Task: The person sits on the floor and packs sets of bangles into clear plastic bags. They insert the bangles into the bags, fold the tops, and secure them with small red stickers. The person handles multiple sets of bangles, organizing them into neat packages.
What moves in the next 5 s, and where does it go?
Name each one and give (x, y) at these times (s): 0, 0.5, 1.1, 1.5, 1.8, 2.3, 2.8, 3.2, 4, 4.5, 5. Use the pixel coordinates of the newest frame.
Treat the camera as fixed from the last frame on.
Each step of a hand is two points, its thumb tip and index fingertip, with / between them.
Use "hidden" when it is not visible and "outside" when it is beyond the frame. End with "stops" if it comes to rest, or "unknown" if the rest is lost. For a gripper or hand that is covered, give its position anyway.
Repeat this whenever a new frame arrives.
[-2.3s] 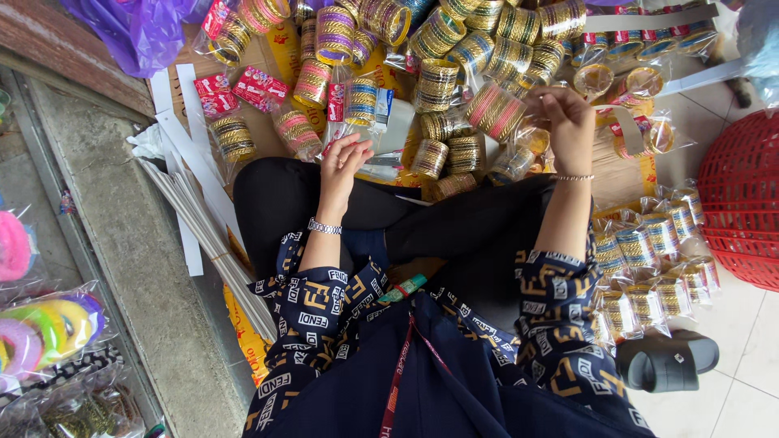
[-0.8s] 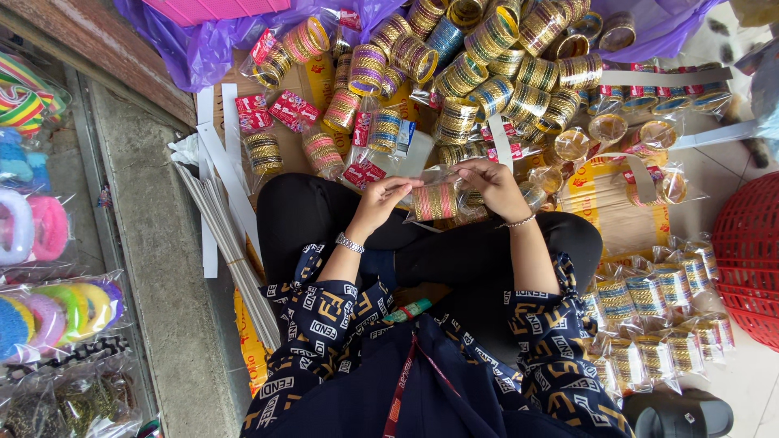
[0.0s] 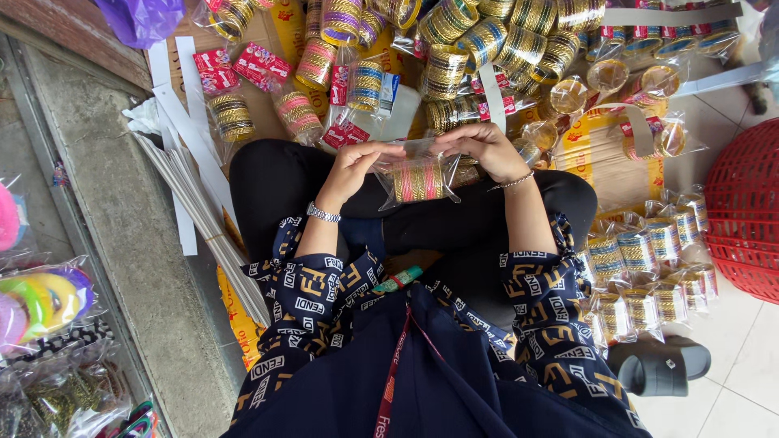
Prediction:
clear bag of pink and gold bangles: (416, 179) (415, 176) (412, 175) (414, 174) (408, 180) (413, 189) (411, 188) (410, 192) (437, 174) (439, 180) (432, 183)
red label card: (346, 135) (346, 135) (346, 135) (346, 135) (346, 135) (346, 135) (346, 135) (346, 135) (347, 132) (353, 129) (382, 135)
left hand: (382, 149)/(402, 145) (389, 151)/(401, 143) (390, 147)/(398, 138) (384, 145)/(389, 127) (375, 146)/(378, 139) (377, 161)/(396, 156) (398, 168)/(396, 158) (400, 166)/(399, 159) (364, 144)/(364, 148) (361, 141)/(365, 144) (374, 139)/(370, 131)
right hand: (452, 141)/(436, 140) (437, 148)/(431, 137) (432, 143)/(429, 134) (438, 142)/(432, 125) (437, 142)/(440, 138) (445, 159)/(434, 157) (439, 168)/(429, 155) (419, 171)/(412, 162) (447, 148)/(443, 143) (446, 155)/(440, 150) (436, 159)/(429, 157)

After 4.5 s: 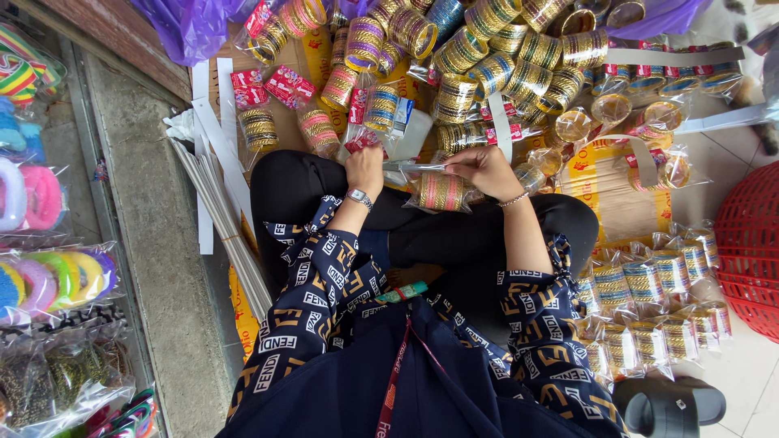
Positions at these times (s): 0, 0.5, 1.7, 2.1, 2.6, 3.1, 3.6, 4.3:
clear bag of pink and gold bangles: (439, 191) (433, 194) (419, 196) (417, 197) (420, 197) (416, 196) (418, 202) (425, 200)
red label card: (364, 144) (388, 146) (413, 161) (412, 161) (415, 166) (413, 171) (416, 178) (422, 174)
left hand: (371, 156)/(375, 159) (382, 151)/(378, 143) (404, 166)/(399, 158) (402, 166)/(398, 161) (404, 167)/(408, 158) (401, 169)/(408, 160) (403, 176)/(416, 164) (407, 172)/(405, 168)
right hand: (447, 168)/(442, 163) (438, 171)/(431, 169) (424, 170)/(430, 151) (428, 168)/(424, 164) (431, 163)/(423, 158) (435, 168)/(418, 166) (420, 183)/(419, 170) (426, 175)/(425, 168)

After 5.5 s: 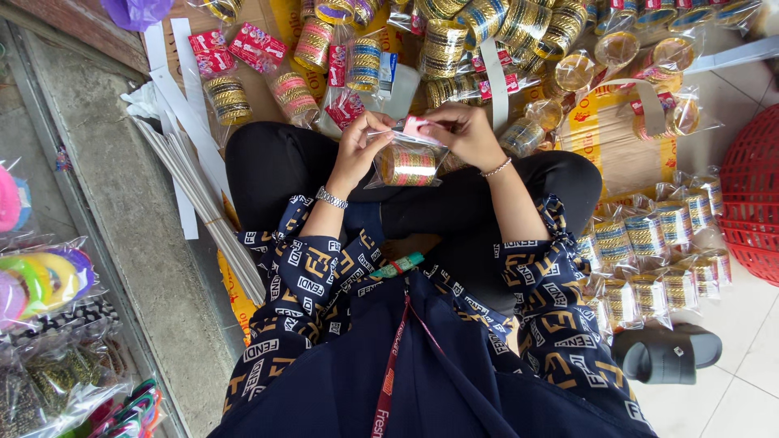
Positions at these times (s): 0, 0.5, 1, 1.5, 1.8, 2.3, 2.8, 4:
clear bag of pink and gold bangles: (408, 164) (409, 171) (409, 167) (413, 167) (411, 166) (405, 159) (356, 114) (414, 146)
red label card: (416, 128) (412, 143) (412, 142) (409, 141) (411, 141) (405, 131) (334, 91) (409, 129)
left hand: (393, 134)/(387, 131) (393, 137)/(389, 134) (394, 135)/(394, 131) (402, 137)/(398, 132) (405, 143)/(396, 141) (390, 134)/(381, 132) (331, 99)/(323, 108) (396, 138)/(390, 138)
right hand: (420, 126)/(417, 124) (413, 140)/(411, 136) (413, 138)/(411, 136) (414, 136)/(409, 133) (415, 133)/(410, 131) (431, 123)/(427, 119) (416, 133)/(412, 123) (456, 102)/(462, 96)

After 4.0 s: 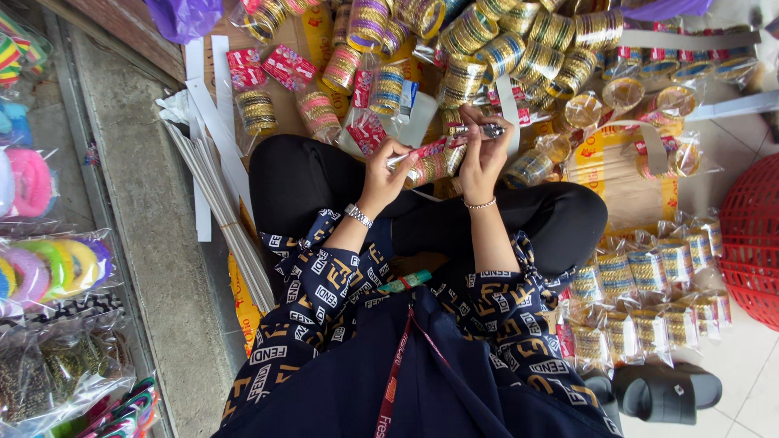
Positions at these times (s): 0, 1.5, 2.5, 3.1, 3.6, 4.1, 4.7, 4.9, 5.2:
clear bag of pink and gold bangles: (432, 164) (430, 166) (448, 192) (441, 200) (441, 182) (411, 153) (427, 145) (467, 124) (485, 140)
red label card: (428, 148) (430, 147) (448, 174) (441, 180) (443, 163) (399, 130) (410, 124) (459, 95) (483, 115)
small metal stapler: (476, 130) (466, 134) (489, 132) (473, 137) (489, 137) (469, 143) (483, 139) (522, 134) (523, 143)
left hand: (416, 156)/(410, 155) (415, 154)/(408, 156) (448, 178)/(442, 174) (446, 181)/(442, 177) (424, 169)/(420, 167) (377, 141)/(374, 141) (375, 139)/(367, 126) (357, 129)/(349, 117) (321, 109)/(315, 98)
right hand: (476, 126)/(482, 120) (453, 130)/(458, 125) (490, 129)/(476, 141) (475, 132)/(458, 152) (510, 131)/(491, 129) (441, 146)/(453, 121) (446, 145)/(463, 119) (483, 127)/(504, 117) (502, 136)/(521, 136)

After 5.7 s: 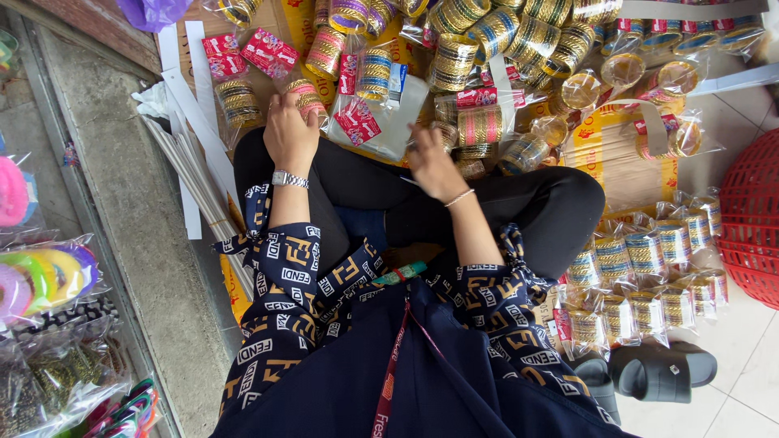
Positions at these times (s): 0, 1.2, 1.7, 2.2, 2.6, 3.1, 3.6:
small metal stapler: (415, 145) (410, 176) stops
clear bag of pink and gold bangles: (306, 102) (412, 123) (393, 124) (382, 125) (379, 117) (380, 126) (393, 139)
left hand: (315, 113)/(299, 98) (379, 138)/(376, 125) (365, 125)/(366, 126) (345, 112)/(347, 117) (344, 113)/(345, 117) (344, 113)/(346, 117) (361, 120)/(360, 123)
right hand: (415, 157)/(409, 135) (421, 136)/(433, 103) (424, 127)/(418, 111) (408, 137)/(407, 138) (412, 135)/(413, 132) (407, 151)/(413, 129) (415, 136)/(417, 115)

